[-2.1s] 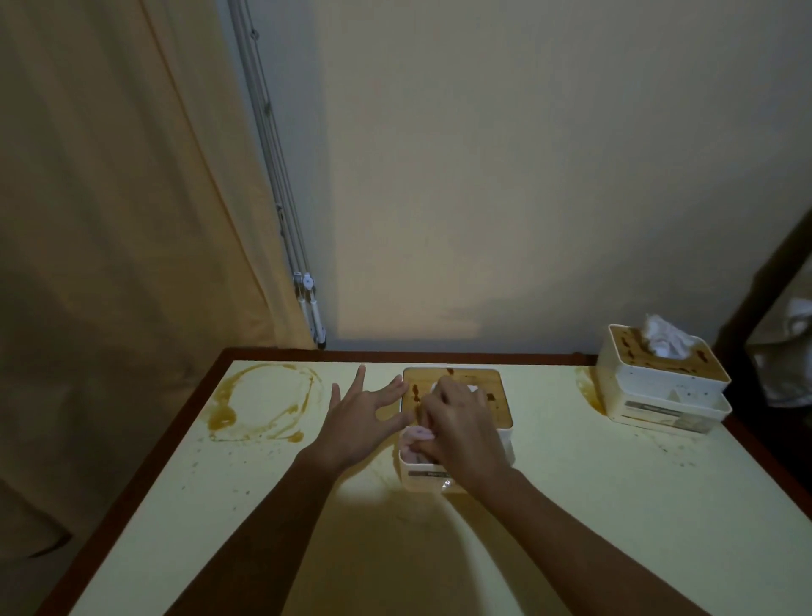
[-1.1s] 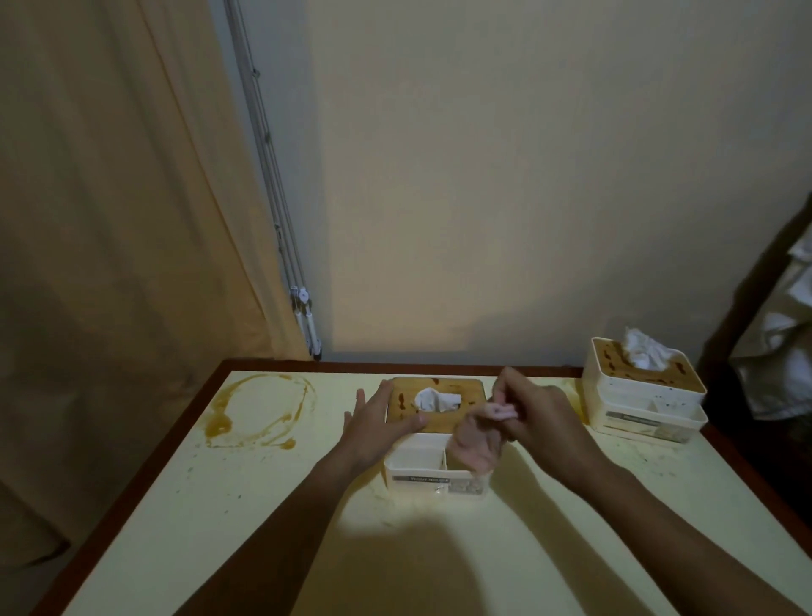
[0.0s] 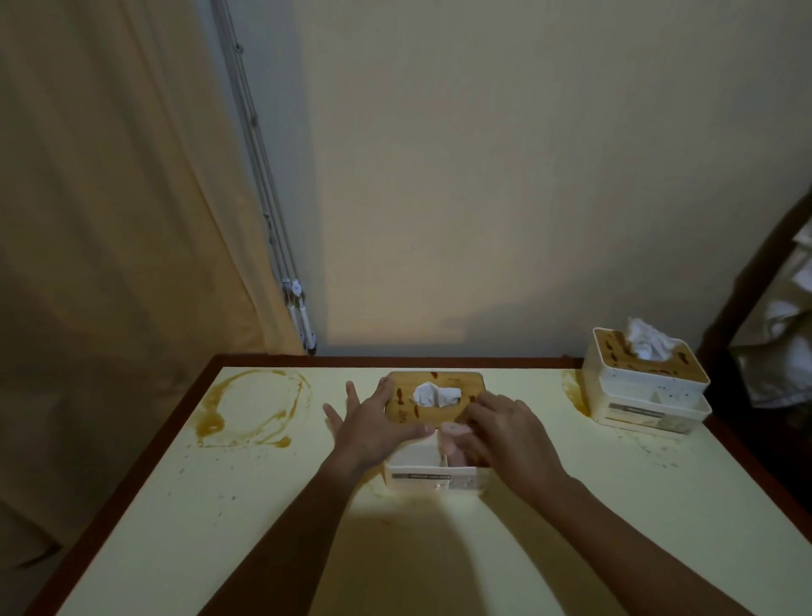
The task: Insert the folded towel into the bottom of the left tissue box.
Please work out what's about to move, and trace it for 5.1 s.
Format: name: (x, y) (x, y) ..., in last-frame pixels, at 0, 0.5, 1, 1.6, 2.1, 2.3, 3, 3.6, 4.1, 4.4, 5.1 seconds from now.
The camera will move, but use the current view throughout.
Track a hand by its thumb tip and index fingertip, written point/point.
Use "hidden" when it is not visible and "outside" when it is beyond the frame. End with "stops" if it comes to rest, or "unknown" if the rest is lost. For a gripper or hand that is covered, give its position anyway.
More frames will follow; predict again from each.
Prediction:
pink towel: (457, 446) (459, 448) (464, 460) (458, 454) (457, 452) (468, 437) (486, 397) (465, 409) (467, 404) (465, 416) (466, 399)
left hand: (432, 419)/(389, 368) (432, 419)/(390, 369) (437, 417)/(392, 367) (434, 422)/(386, 372) (434, 422)/(387, 373) (434, 422)/(387, 373) (445, 422)/(400, 358) (445, 427)/(407, 364) stops
right hand: (457, 435)/(467, 431) (471, 446)/(463, 437) (468, 458)/(468, 454) (472, 447)/(473, 455) (467, 443)/(470, 452) (484, 404)/(485, 408) (494, 350)/(487, 349) (468, 397)/(469, 365) (467, 400)/(472, 366) (469, 407)/(468, 374) (469, 388)/(466, 360)

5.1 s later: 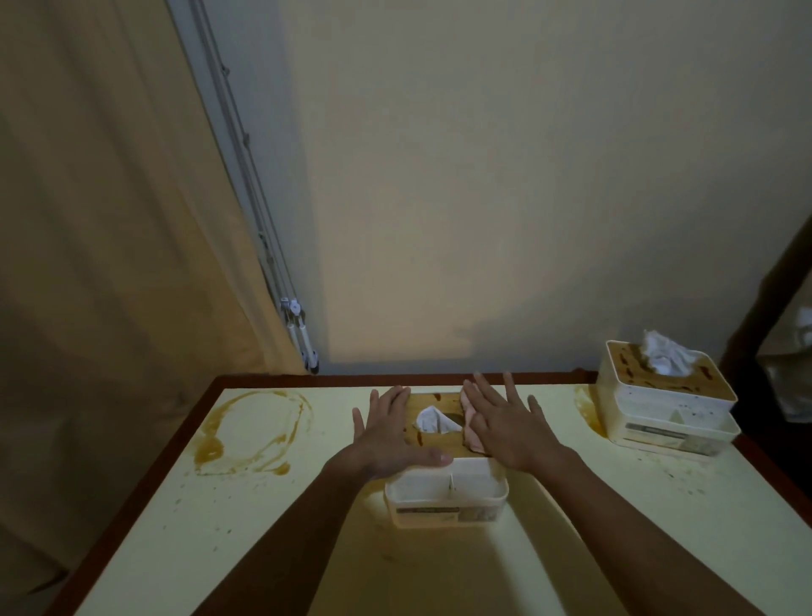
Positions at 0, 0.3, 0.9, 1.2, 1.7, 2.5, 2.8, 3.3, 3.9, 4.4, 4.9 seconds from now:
pink towel: (471, 422) (473, 459) (492, 427) (540, 467) (454, 449) (453, 442) (452, 453) (448, 454) (462, 456) (514, 401) (543, 400)
white tissue box with wooden lid: (444, 457) (444, 458) (443, 460) (435, 458) stops
left hand: (448, 454)/(407, 386) (448, 453)/(407, 385) (443, 454)/(402, 380) (410, 418)/(386, 379) (413, 427)/(395, 389) (411, 431)/(393, 392) (413, 432)/(397, 394) (416, 434)/(402, 396) (410, 426)/(398, 391) (432, 412)/(396, 380) (487, 452)/(413, 386)
right hand: (473, 411)/(470, 379) (477, 441)/(470, 406) (485, 395)/(478, 402) (510, 415)/(508, 442) (449, 433)/(457, 399) (454, 424)/(456, 391) (459, 448)/(455, 409) (445, 447)/(451, 410) (453, 447)/(456, 414) (527, 387)/(510, 379) (555, 391)/(529, 394)

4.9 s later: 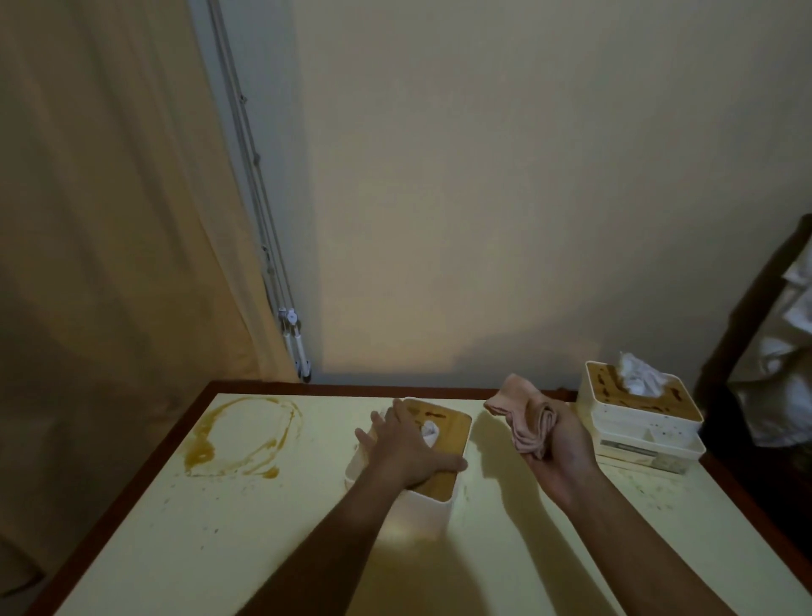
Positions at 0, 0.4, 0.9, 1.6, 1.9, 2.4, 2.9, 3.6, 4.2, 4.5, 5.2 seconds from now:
pink towel: (523, 414) (517, 408) (426, 417) (434, 425) (433, 428) (432, 425) (431, 422) (446, 409) (492, 453) (462, 427) (432, 441)
white tissue box with wooden lid: (416, 465) (407, 464) (405, 466) (405, 464) (404, 466) (404, 465) (403, 464) (410, 466) (432, 460) (435, 459) (418, 469)
left hand: (468, 461)/(401, 397) (434, 467)/(421, 391) (439, 475)/(406, 401) (430, 477)/(403, 402) (430, 476)/(403, 403) (430, 475)/(403, 404) (430, 475)/(400, 403) (426, 484)/(399, 391) (394, 429)/(390, 401) (411, 426)/(414, 399) (398, 426)/(395, 400)
right hand: (533, 406)/(510, 408) (531, 389)/(504, 389) (433, 421)/(426, 405) (436, 437)/(436, 403) (436, 433)/(436, 400) (434, 431)/(434, 399) (434, 429)/(433, 399) (447, 397)/(444, 408) (490, 421)/(483, 443) (465, 399)/(456, 401) (433, 468)/(432, 451)

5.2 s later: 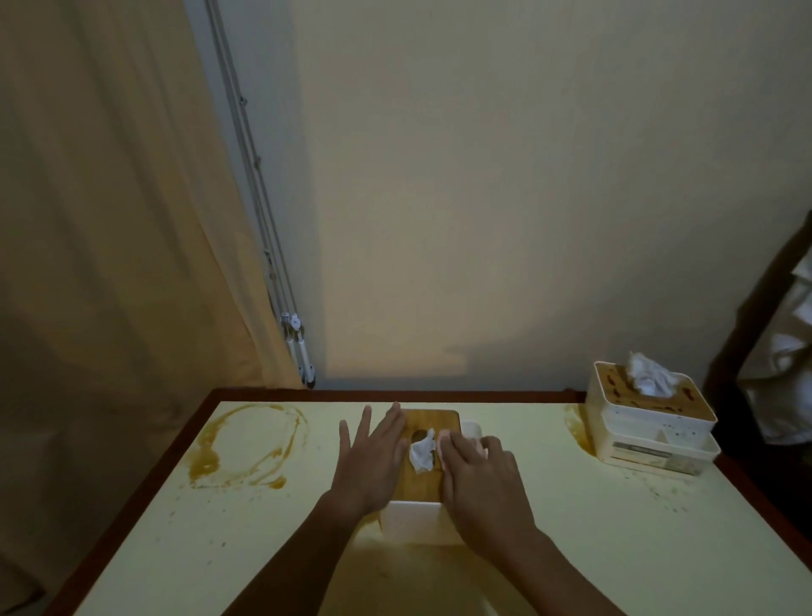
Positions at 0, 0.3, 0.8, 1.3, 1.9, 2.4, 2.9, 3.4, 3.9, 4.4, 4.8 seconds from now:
pink towel: (443, 447) (440, 427) (437, 432) (442, 444) (437, 424) (439, 434) (450, 419) (478, 444) (511, 474) (481, 435) (447, 511)
left hand: (408, 433)/(403, 405) (407, 439)/(403, 406) (410, 446)/(401, 407) (407, 440)/(401, 407) (405, 440)/(402, 408) (405, 440)/(401, 408) (426, 512)/(411, 409) (373, 448)/(379, 425) (375, 426)/(377, 404) (417, 418)/(414, 406) (411, 462)/(395, 461)
right hand: (445, 476)/(443, 457) (439, 438)/(443, 406) (441, 453)/(445, 412) (447, 454)/(444, 415) (439, 431)/(442, 399) (438, 443)/(440, 406) (451, 425)/(445, 409) (488, 435)/(486, 445) (509, 443)/(498, 466) (481, 397)/(434, 397) (443, 458)/(399, 473)

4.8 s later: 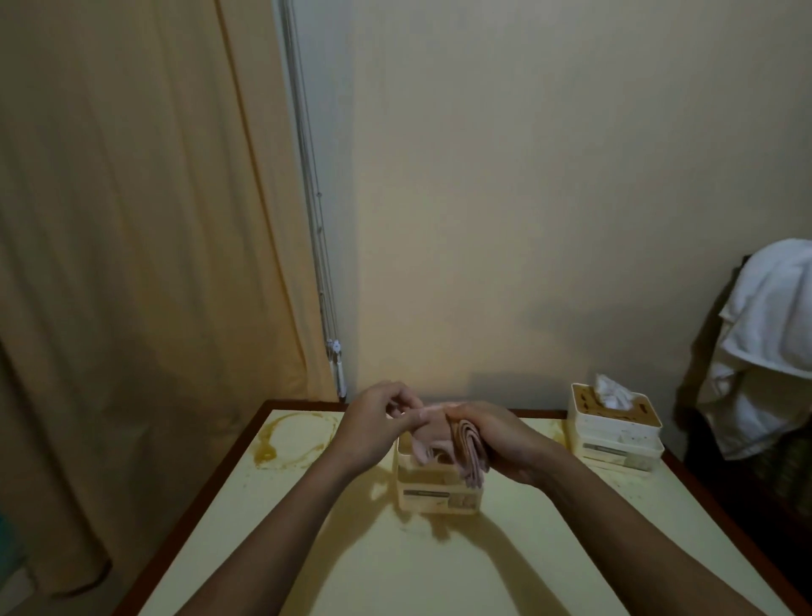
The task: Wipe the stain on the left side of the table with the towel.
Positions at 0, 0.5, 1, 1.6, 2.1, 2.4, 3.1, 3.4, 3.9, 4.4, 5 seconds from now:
pink towel: (450, 441) (423, 423) (428, 409) (415, 420) (378, 438) (320, 490) (315, 486) (337, 440) (277, 422) (250, 467) (276, 486)
left hand: (430, 411)/(421, 412) (395, 377)/(397, 379) (434, 441)/(420, 395) (399, 388)/(404, 391) (346, 419)/(346, 412) (286, 473)/(288, 468) (240, 461)/(242, 457) (222, 468)/(231, 458) (223, 465)/(226, 452) (216, 461)/(222, 454) (217, 459)/(229, 457)
right hand: (449, 411)/(423, 421) (446, 414)/(441, 410) (441, 384)/(425, 397) (438, 410)/(436, 402) (406, 420)/(407, 427) (347, 454)/(344, 450) (298, 496)/(319, 484) (322, 440)/(336, 419) (264, 430)/(267, 411) (240, 491)/(227, 464) (251, 506)/(258, 472)

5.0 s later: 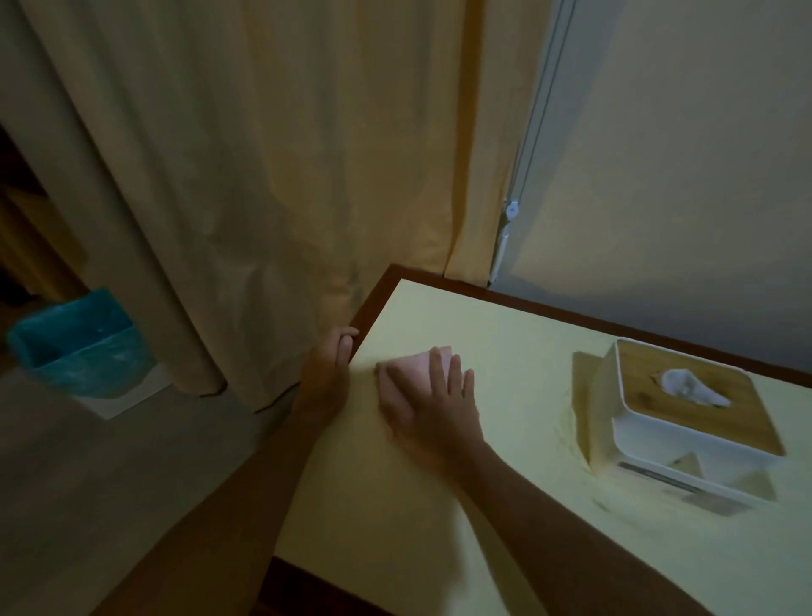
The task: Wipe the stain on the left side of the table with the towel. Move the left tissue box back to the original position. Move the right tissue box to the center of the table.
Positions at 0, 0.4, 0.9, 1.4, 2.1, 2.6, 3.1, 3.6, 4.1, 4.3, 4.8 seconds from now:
pink towel: (415, 387) (441, 426) (441, 426) (441, 426) (441, 426) (441, 426) (441, 426) (441, 426) (441, 426) (441, 426) hidden
white tissue box with wooden lid: (685, 425) (685, 425) (685, 425) (617, 381) (425, 301) (422, 296) (420, 296) (396, 289) stops
left hand: (347, 338)/(358, 335) (404, 332)/(417, 344) (637, 355)/(619, 375) (588, 345)/(611, 356) (376, 261)/(401, 272) (379, 254)/(403, 266) (385, 254)/(404, 267) (506, 277)/(517, 285) outside outside outside
right hand: (386, 406)/(392, 362) (492, 419)/(482, 416) (802, 405)/(785, 396) (766, 387)/(721, 386) (488, 287)/(468, 293) (474, 296)/(457, 281) (475, 300)/(457, 282) (638, 323)/(614, 327) outside outside outside

